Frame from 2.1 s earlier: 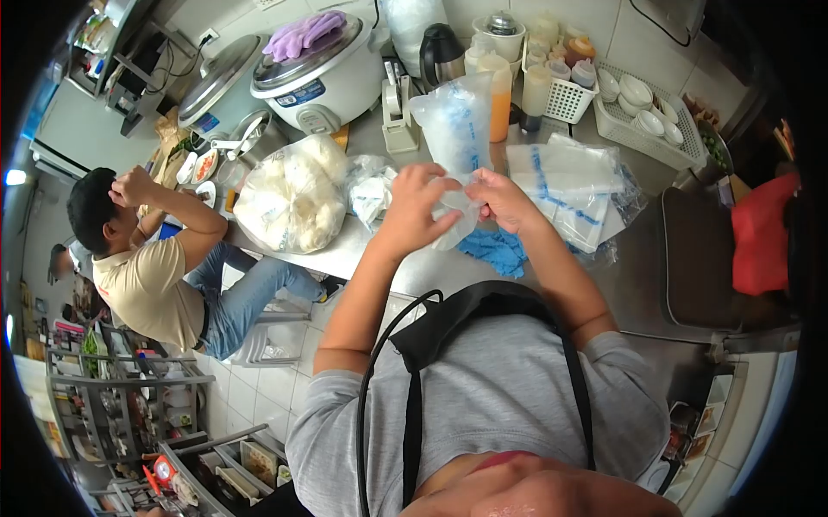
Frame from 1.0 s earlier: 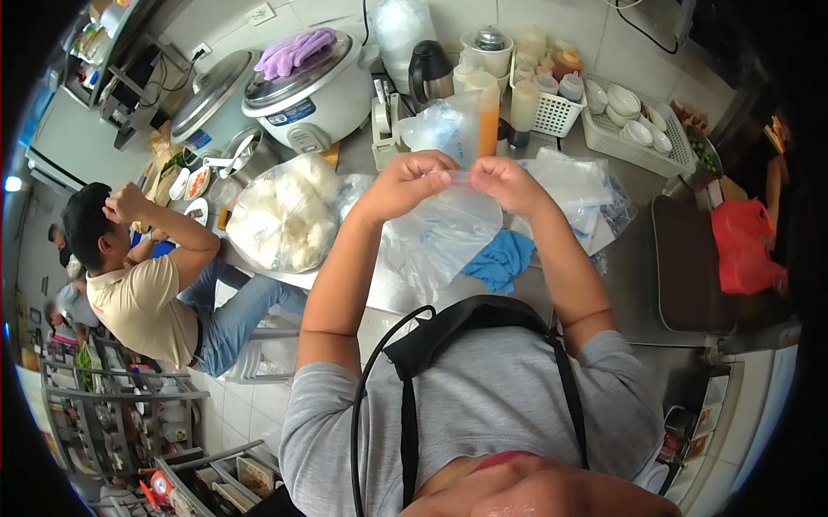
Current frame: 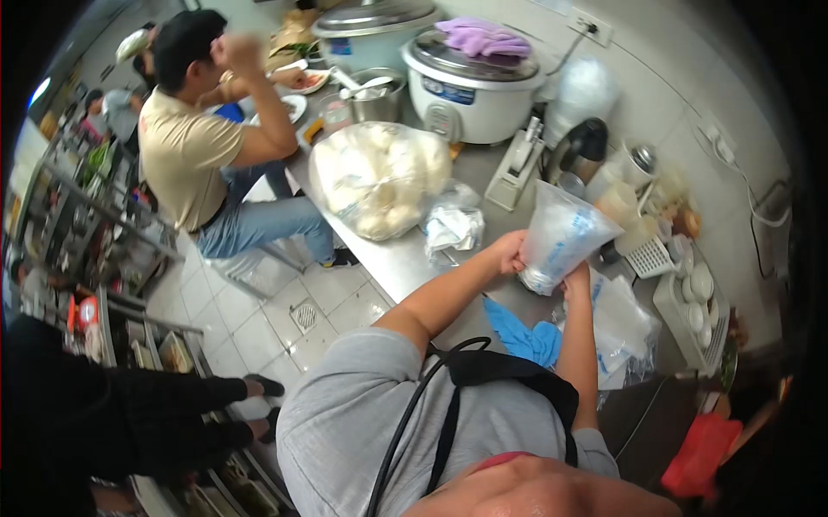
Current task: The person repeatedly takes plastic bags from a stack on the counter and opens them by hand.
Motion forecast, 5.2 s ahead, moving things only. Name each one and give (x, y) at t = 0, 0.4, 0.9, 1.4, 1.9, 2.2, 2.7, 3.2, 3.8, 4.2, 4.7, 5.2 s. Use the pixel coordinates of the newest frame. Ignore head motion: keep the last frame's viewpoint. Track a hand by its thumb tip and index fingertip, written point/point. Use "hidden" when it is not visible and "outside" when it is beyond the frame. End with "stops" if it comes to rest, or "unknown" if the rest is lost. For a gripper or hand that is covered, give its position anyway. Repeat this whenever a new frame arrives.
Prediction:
clear plastic bag with blue print: hidden hidden hidden hidden hidden hidden hidden hidden (526, 267) (521, 281) (512, 289) (473, 265)
crumpled pack of plastic bags: (453, 224) (453, 224) (453, 224) (453, 224) (453, 216) (460, 214) (466, 225) (469, 231) (459, 227) stops
blue cloth: (525, 336) (525, 336) (525, 336) (519, 333) (536, 355) (536, 355) (536, 355) (536, 355) (536, 355) (536, 355) (536, 355) (528, 344)
left hand: (534, 236)/(537, 243) (535, 235)/(530, 239) (553, 273)/(562, 222) (460, 214)/(460, 205) (426, 223)/(428, 218) (453, 258)/(457, 240) (465, 270)/(471, 253) (474, 267)/(474, 259) (487, 239)/(489, 215) (503, 243)/(503, 227) (526, 282)/(529, 259) (476, 238)/(487, 236)
right hand: (565, 249)/(563, 251) (597, 260)/(607, 230) (539, 266)/(563, 246) (510, 345)/(515, 333) (462, 243)/(460, 240) (468, 243)/(470, 242) (473, 260)/(476, 260) (476, 275)/(478, 273) (574, 255)/(570, 257) (573, 275)/(569, 276) (562, 293)/(558, 289) (518, 329)/(524, 328)

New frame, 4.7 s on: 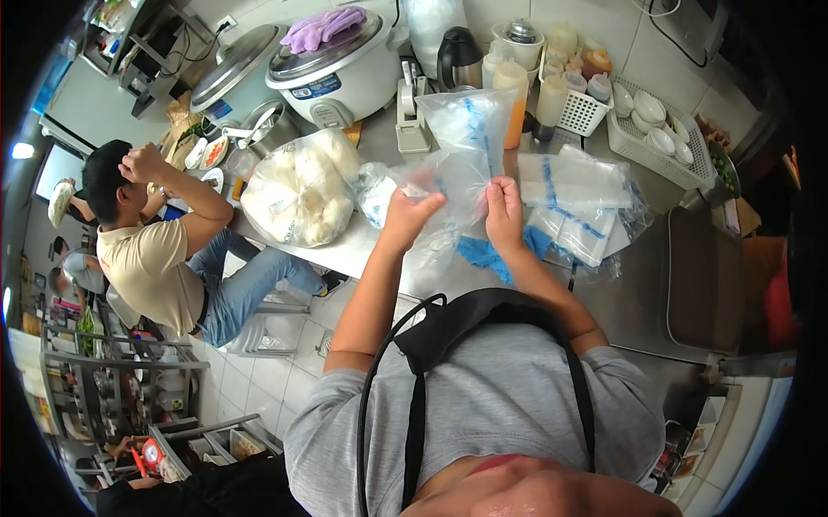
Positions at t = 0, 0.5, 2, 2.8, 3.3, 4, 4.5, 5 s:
clear plastic bag with blue print: (440, 209) (404, 212) (419, 237) (443, 114) (468, 149) (484, 148) (476, 140) (475, 146)
left hand: (442, 195)/(438, 175) (391, 187)/(402, 181) (442, 215)/(460, 215) (433, 82)/(443, 87) (452, 160)/(457, 161) (464, 164)/(466, 168) (453, 144)/(446, 125) (457, 192)/(431, 159)
right hand: (490, 185)/(486, 185) (488, 244)/(494, 240) (511, 183)/(508, 208) (498, 87)/(492, 94) (501, 157)/(501, 154) (484, 157)/(482, 156) (478, 179)/(487, 152) (486, 238)/(502, 197)

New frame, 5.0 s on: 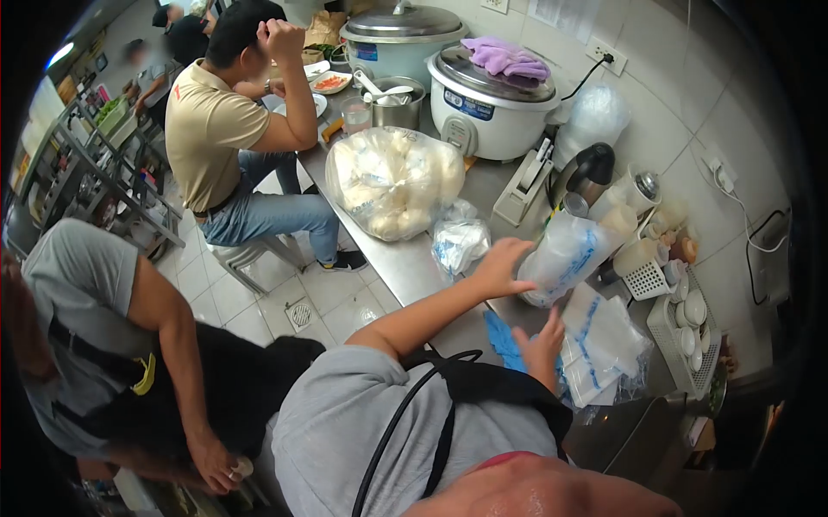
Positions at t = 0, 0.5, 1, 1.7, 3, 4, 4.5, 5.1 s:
clear plastic bag with blue print: hidden hidden hidden hidden (503, 294) (546, 265) (528, 267) (535, 306)
crumpled pack of plastic bags: (459, 240) (465, 246) (490, 262) (492, 261) (502, 261) (522, 250) stops
blue cloth: (510, 346) (505, 336) (540, 351) stops
left hand: (530, 285)/(530, 244) (470, 262)/(465, 257) (498, 283)/(493, 281) (492, 293)/(507, 273) (487, 287)/(493, 281) (538, 275)/(538, 277) (513, 232)/(520, 238) (529, 314)/(539, 296)
right hand: (519, 332)/(554, 309) (509, 344)/(517, 339) (499, 308)/(503, 302) (507, 305)/(510, 301) (489, 319)/(501, 319) (584, 301)/(605, 275) (522, 318)/(522, 318) (566, 303)/(554, 304)

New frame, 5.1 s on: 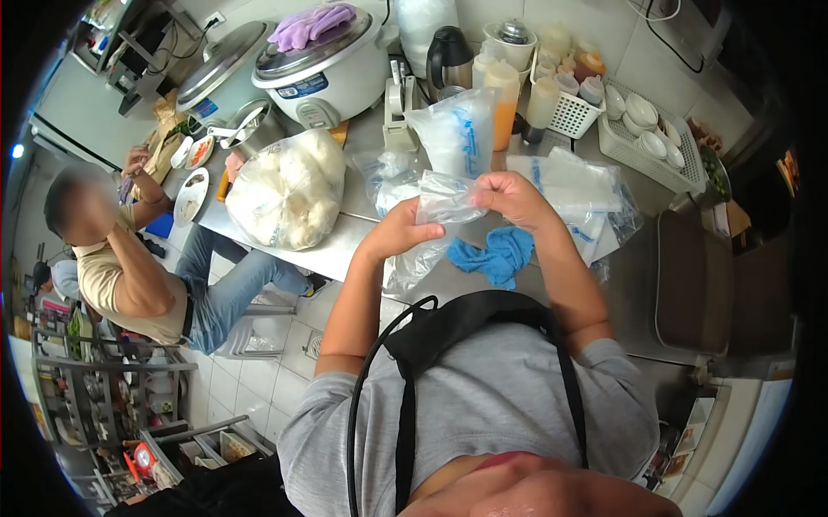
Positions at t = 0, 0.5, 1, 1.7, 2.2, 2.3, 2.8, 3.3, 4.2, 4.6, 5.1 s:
clear plastic bag with blue print: (433, 220) (389, 249) (435, 227) (405, 98) (450, 144) (452, 146) (450, 135) stops
left hand: (445, 228)/(450, 203) (442, 192)/(459, 190) (454, 183)/(465, 192) (418, 101)/(435, 99) (438, 168)/(444, 171) (438, 165)/(441, 168) (365, 177)/(362, 172) (420, 220)/(422, 210) (406, 206)/(404, 207) (418, 204)/(418, 206) (432, 218)/(432, 205)
right hand: (476, 193)/(470, 200) (467, 192)/(451, 201) (535, 155)/(508, 166) (472, 100)/(470, 99) (478, 157)/(473, 157) (484, 156)/(478, 155) (426, 243)/(428, 237) (417, 223)/(418, 222) (420, 226)/(419, 216) (424, 215)/(427, 215) (432, 219)/(438, 220)

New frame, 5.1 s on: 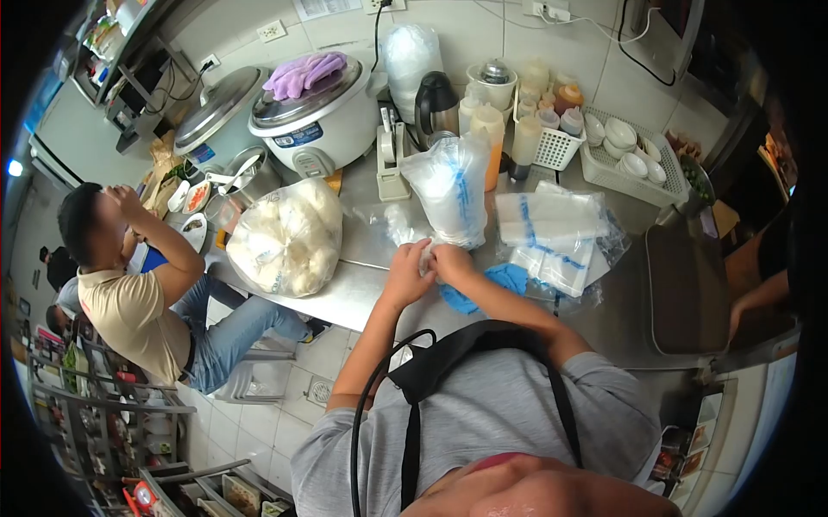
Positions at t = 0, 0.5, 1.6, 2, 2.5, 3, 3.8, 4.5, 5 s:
clear plastic bag with blue print: (426, 258) (418, 247) (417, 267) (422, 243) (426, 257) (420, 252) (422, 244) (446, 185) (452, 234)
left hand: (429, 262)/(429, 249) (412, 258)/(407, 249) (407, 226)/(408, 226) (438, 241)/(421, 228) (403, 222)/(401, 234) (442, 233)/(435, 233) (375, 229)/(368, 223) (400, 146)/(419, 134) (451, 217)/(450, 200)
right hand: (429, 262)/(434, 262) (439, 259)/(440, 259) (446, 226)/(452, 207) (444, 218)/(452, 220) (458, 222)/(458, 228) (449, 231)/(470, 232) (490, 213)/(495, 212) (473, 124)/(471, 130) (473, 193)/(468, 195)

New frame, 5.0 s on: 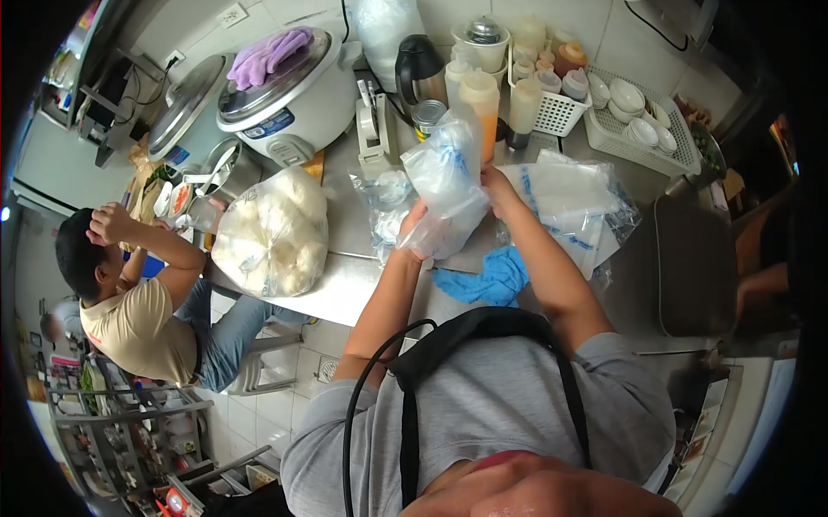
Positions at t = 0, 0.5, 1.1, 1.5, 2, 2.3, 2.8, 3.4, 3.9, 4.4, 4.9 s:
clear plastic bag with blue print: (446, 220) (466, 243) (439, 281) (418, 269) (431, 287) (432, 283) (440, 302) (479, 284) (420, 195) (451, 156) (458, 167)
left hand: (444, 203)/(441, 182) (410, 205)/(407, 198) (441, 250)/(435, 220) (412, 245)/(402, 226) (440, 272)/(435, 241) (408, 249)/(387, 226) (452, 279)/(446, 276) (452, 279)/(441, 277) (372, 134)/(398, 116) (420, 175)/(426, 179) (425, 176)/(416, 169)
right hand: (467, 171)/(462, 173) (492, 169)/(496, 172) (454, 248)/(460, 237) (486, 283)/(483, 268) (466, 243)/(463, 247) (469, 226)/(469, 229) (465, 238)/(461, 239) (522, 224)/(515, 234) (474, 112)/(462, 117) (472, 157)/(463, 163) (483, 165)/(481, 155)

